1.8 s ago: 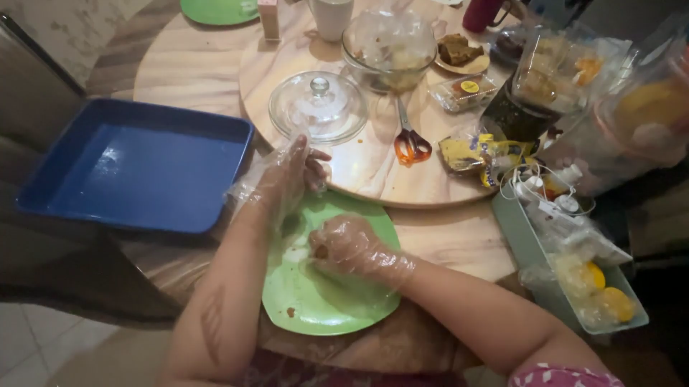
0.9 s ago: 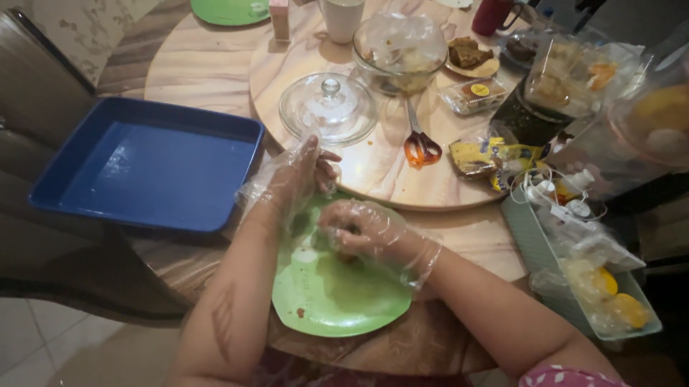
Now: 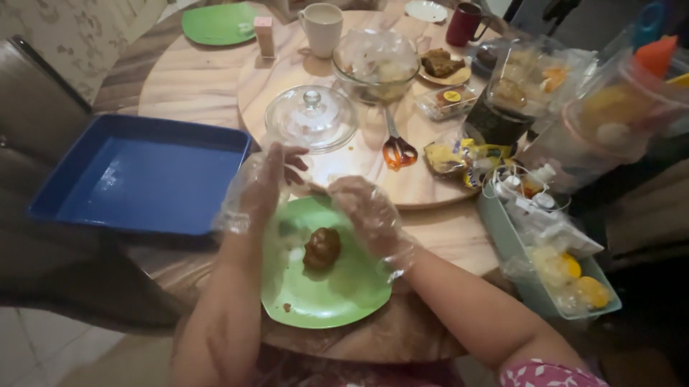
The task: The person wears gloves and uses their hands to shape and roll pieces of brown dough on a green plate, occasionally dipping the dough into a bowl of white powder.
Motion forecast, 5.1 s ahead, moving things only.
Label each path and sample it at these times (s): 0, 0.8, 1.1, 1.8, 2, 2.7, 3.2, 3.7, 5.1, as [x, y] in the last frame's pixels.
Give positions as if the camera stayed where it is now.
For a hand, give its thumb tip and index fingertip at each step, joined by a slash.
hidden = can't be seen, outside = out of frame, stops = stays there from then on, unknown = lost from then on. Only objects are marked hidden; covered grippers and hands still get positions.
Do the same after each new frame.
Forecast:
left hand: [270, 146]/[305, 151] [350, 259]/[340, 255] [364, 237]/[350, 242] [292, 207]/[306, 196] [294, 246]/[276, 233] [300, 265]/[293, 248] [296, 262]/[290, 247] [297, 267]/[292, 263] [306, 269]/[296, 255]
right hand: [338, 203]/[329, 195] [350, 177]/[337, 181] [346, 182]/[333, 189] [352, 170]/[337, 182] [324, 238]/[341, 232] [330, 258]/[341, 250] [323, 256]/[332, 252] [321, 267]/[330, 254] [322, 253]/[326, 243]

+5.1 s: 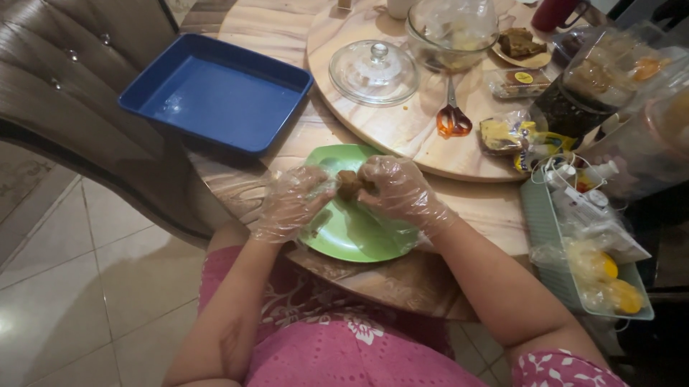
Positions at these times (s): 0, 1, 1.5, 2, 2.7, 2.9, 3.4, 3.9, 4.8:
left hand: [341, 198]/[333, 186] [342, 197]/[334, 186] [335, 204]/[334, 190] [333, 209]/[334, 189] [328, 213]/[336, 191] [327, 214]/[335, 191] [332, 204]/[336, 191] stops
right hand: [358, 190]/[364, 183] [366, 172]/[371, 178] [361, 217]/[370, 190] [383, 176]/[369, 162] [358, 169]/[379, 177] [367, 159]/[382, 175] [359, 167]/[367, 149] [386, 156]/[388, 140] [375, 149]/[377, 169]

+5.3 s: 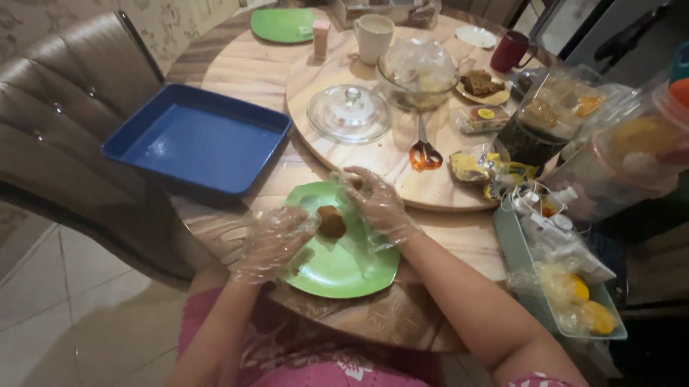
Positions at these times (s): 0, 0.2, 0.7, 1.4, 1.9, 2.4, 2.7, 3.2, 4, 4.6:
small piece of brown dough: hidden [362, 196] [355, 194] [360, 190] [363, 187] [338, 202] [323, 211] [296, 227] hidden hidden
left hand: [309, 248]/[318, 227] [309, 247]/[319, 226] [308, 242]/[319, 224] [307, 239]/[322, 220] [308, 228]/[302, 211] [304, 213]/[316, 208] [307, 213]/[313, 214] [276, 214]/[287, 207] [278, 211]/[283, 236] [303, 224]/[345, 218]
right hand: [344, 189]/[342, 169] [335, 197]/[335, 195] [332, 206]/[333, 186] [337, 192]/[360, 213] [342, 185]/[353, 189] [329, 220]/[318, 199] [348, 197]/[337, 180] [345, 188]/[338, 176] [342, 188]/[337, 181] [341, 196]/[359, 215]

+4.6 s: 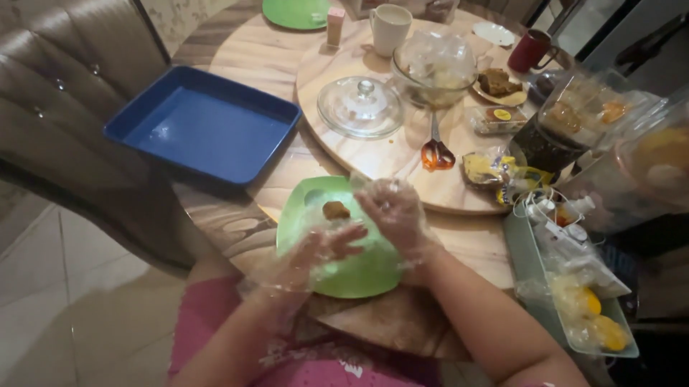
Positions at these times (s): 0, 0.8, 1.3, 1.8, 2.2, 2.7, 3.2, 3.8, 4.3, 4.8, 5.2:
brown dough ball: [336, 213] [336, 213] [334, 224] [351, 209] [365, 197] [384, 181] [375, 177] [365, 173] [362, 182] [350, 173] [373, 168]
left hand: [312, 223]/[355, 218] [296, 204]/[308, 205] [296, 196]/[305, 197] [288, 210]/[298, 191] [369, 110]/[392, 120] [387, 137]/[402, 163] [389, 158]/[388, 176] [367, 131]/[379, 171] [377, 169]/[368, 178] [365, 130]/[363, 144] [362, 134]/[394, 145]
right hand: [352, 195]/[370, 216] [351, 183]/[347, 172] [324, 203]/[336, 203] [322, 226]/[330, 222] [325, 223]/[316, 208] [364, 185]/[377, 166] [352, 191]/[360, 160] [369, 188]/[375, 157] [370, 181]/[367, 154] [361, 192]/[361, 162] [364, 171]/[370, 143]

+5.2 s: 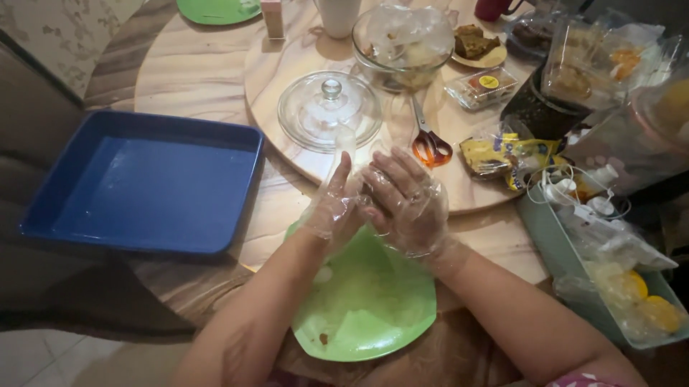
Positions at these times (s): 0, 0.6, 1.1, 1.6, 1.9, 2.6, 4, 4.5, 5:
brown dough ball: [369, 196] [411, 185] [435, 192] [386, 231] [352, 257] [301, 297] hidden hidden [365, 306]
left hand: [345, 154]/[385, 158] [383, 164]/[397, 204] [340, 157]/[395, 172] [350, 161]/[378, 171] [309, 181]/[313, 184] [268, 266]/[273, 277] [343, 281]/[344, 284] [352, 302]/[346, 295] [336, 270]/[334, 251]
right hand: [363, 207]/[361, 171] [386, 183]/[394, 180] [401, 186]/[408, 186] [371, 228]/[377, 178] [389, 200]/[414, 159] [332, 216]/[334, 189] [343, 223]/[337, 186] [330, 211]/[326, 185] [358, 200]/[358, 174]

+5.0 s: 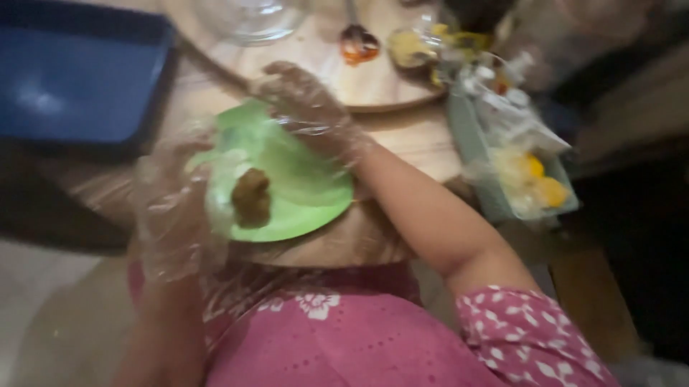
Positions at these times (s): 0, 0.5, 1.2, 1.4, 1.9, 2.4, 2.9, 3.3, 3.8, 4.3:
brown dough ball: [251, 198] hidden hidden hidden [257, 169] [260, 171] [257, 170] [254, 169] [252, 168] [271, 186]
left hand: [210, 161]/[214, 145] [292, 202]/[275, 201] [300, 200]/[278, 202] [296, 190]/[270, 196] [251, 137]/[257, 140] [258, 157]/[253, 146] [263, 149]/[255, 128] [275, 157]/[277, 143] [299, 135]/[276, 126] [248, 111]/[230, 126]
right hand: [265, 110]/[259, 80] [270, 122]/[267, 64] [258, 120]/[242, 96] [261, 108]/[251, 81] [262, 112]/[257, 95] [261, 111]/[258, 92] [266, 107]/[263, 92] [276, 104]/[284, 65] [282, 100]/[285, 64] [285, 102]/[271, 92]

